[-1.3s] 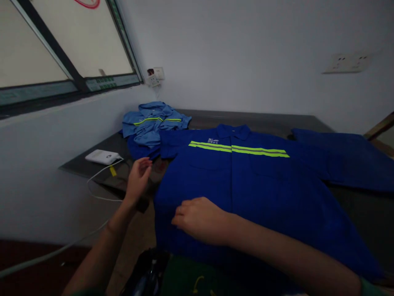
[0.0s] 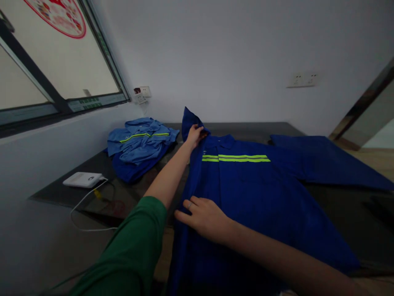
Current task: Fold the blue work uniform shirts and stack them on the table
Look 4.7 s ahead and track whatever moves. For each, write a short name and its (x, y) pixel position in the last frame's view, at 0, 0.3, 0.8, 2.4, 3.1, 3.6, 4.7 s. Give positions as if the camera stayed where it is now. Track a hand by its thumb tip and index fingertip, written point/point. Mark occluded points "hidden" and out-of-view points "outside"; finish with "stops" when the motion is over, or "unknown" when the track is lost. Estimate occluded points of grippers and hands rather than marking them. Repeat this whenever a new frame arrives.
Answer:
dark blue work shirt with neon stripes: (240, 204) (252, 201) (254, 201) (241, 202) (244, 198) (244, 197) (243, 201)
right hand: (184, 219)/(179, 216) (203, 224)/(197, 221) (216, 229)/(202, 225) (210, 211)/(206, 205) unknown

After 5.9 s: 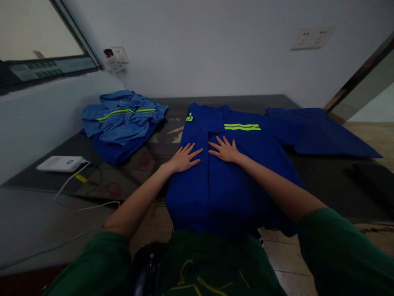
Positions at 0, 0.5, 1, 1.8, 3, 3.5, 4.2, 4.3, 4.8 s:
left hand: (199, 158)/(202, 148) (194, 213)/(202, 189) (173, 204)/(191, 192) (183, 213)/(201, 206) (194, 224)/(209, 221) (173, 223)/(172, 209) (168, 214)/(159, 229) (170, 192)/(163, 205) (198, 127)/(199, 122)
right hand: (209, 151)/(209, 142) (211, 148)/(205, 139) (210, 151)/(202, 139) (235, 226)/(219, 220) (219, 149)/(219, 141) (215, 151)/(212, 147) (209, 165)/(205, 156) (209, 166)/(205, 158) (214, 148)/(211, 149)

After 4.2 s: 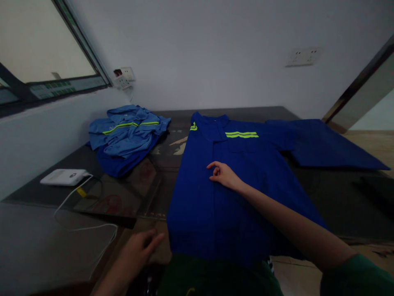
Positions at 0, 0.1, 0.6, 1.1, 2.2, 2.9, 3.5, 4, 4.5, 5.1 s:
dark blue work shirt with neon stripes: (231, 179) (231, 179) (231, 179) (225, 159) (224, 163) (223, 166) (222, 165) (223, 166) stops
left hand: (169, 233)/(159, 249) (171, 209)/(164, 223) (200, 139)/(200, 134) (195, 116)/(196, 117) (194, 117)/(197, 117) (205, 123)/(202, 119) (208, 132)/(210, 127) (212, 126)/(208, 121) (214, 125)/(207, 121) (201, 125)/(203, 122)
right hand: (211, 178)/(207, 169) (211, 179)/(207, 170) (215, 161)/(212, 162) (222, 129)/(223, 126) (224, 141)/(221, 136) (226, 143)/(221, 138) (225, 143)/(222, 138) (225, 145)/(221, 138) (227, 144)/(223, 138) (233, 134)/(232, 132)

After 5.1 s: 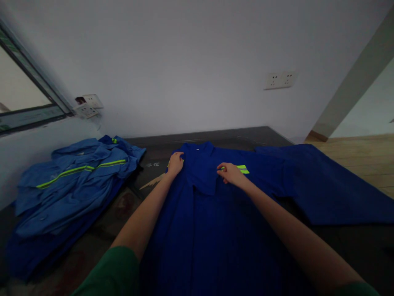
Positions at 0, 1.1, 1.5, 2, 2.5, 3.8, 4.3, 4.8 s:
dark blue work shirt with neon stripes: (214, 210) (212, 219) (213, 217) (212, 217) (213, 218) (212, 220) (214, 222) (213, 231)
left hand: (181, 158)/(183, 153) (183, 176)/(186, 168) (186, 176)/(188, 167) (189, 178)/(193, 180) (192, 183)/(193, 182) (194, 191)/(195, 180) (195, 194)/(198, 182) (197, 195)/(203, 182)
right hand: (218, 173)/(216, 169) (187, 185)/(189, 181) (194, 187)/(191, 184) (192, 184)/(190, 181) (194, 186)/(192, 182) (195, 184)/(197, 186) (198, 186)/(199, 187) (268, 263)/(257, 247)

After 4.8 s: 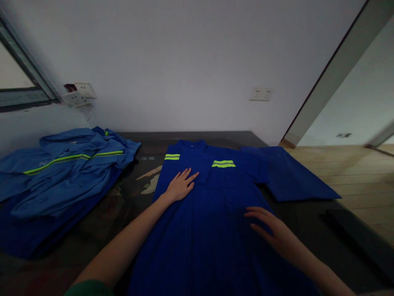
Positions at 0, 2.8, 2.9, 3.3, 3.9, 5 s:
dark blue work shirt with neon stripes: (208, 207) (187, 203) (184, 204) (184, 204) (185, 207) (185, 202)
left hand: (193, 183)/(198, 173) (171, 155)/(170, 144) (168, 153)/(169, 144) (173, 161)/(173, 151) (189, 172)/(196, 164) (195, 211)/(208, 195)

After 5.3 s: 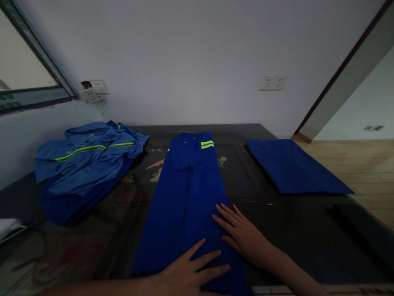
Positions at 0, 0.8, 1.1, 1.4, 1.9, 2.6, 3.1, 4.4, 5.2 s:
dark blue work shirt with neon stripes: (188, 191) (188, 191) (188, 191) (188, 191) (192, 183) (192, 183) (191, 183) (190, 179) (188, 188)
left hand: outside (192, 178)/(199, 167) (189, 178)/(199, 168) (185, 177)/(197, 167) (188, 178)/(197, 167) (187, 176)/(197, 167) (187, 176)/(197, 168) (190, 176)/(195, 166) (186, 174)/(189, 173)
right hand: (225, 235)/(211, 217) (207, 174)/(207, 166) (206, 160)/(206, 154) (212, 143)/(212, 139) (208, 139)/(210, 140) (216, 136)/(216, 140) (214, 139)/(213, 140) (207, 153)/(210, 148) (193, 170)/(193, 170)

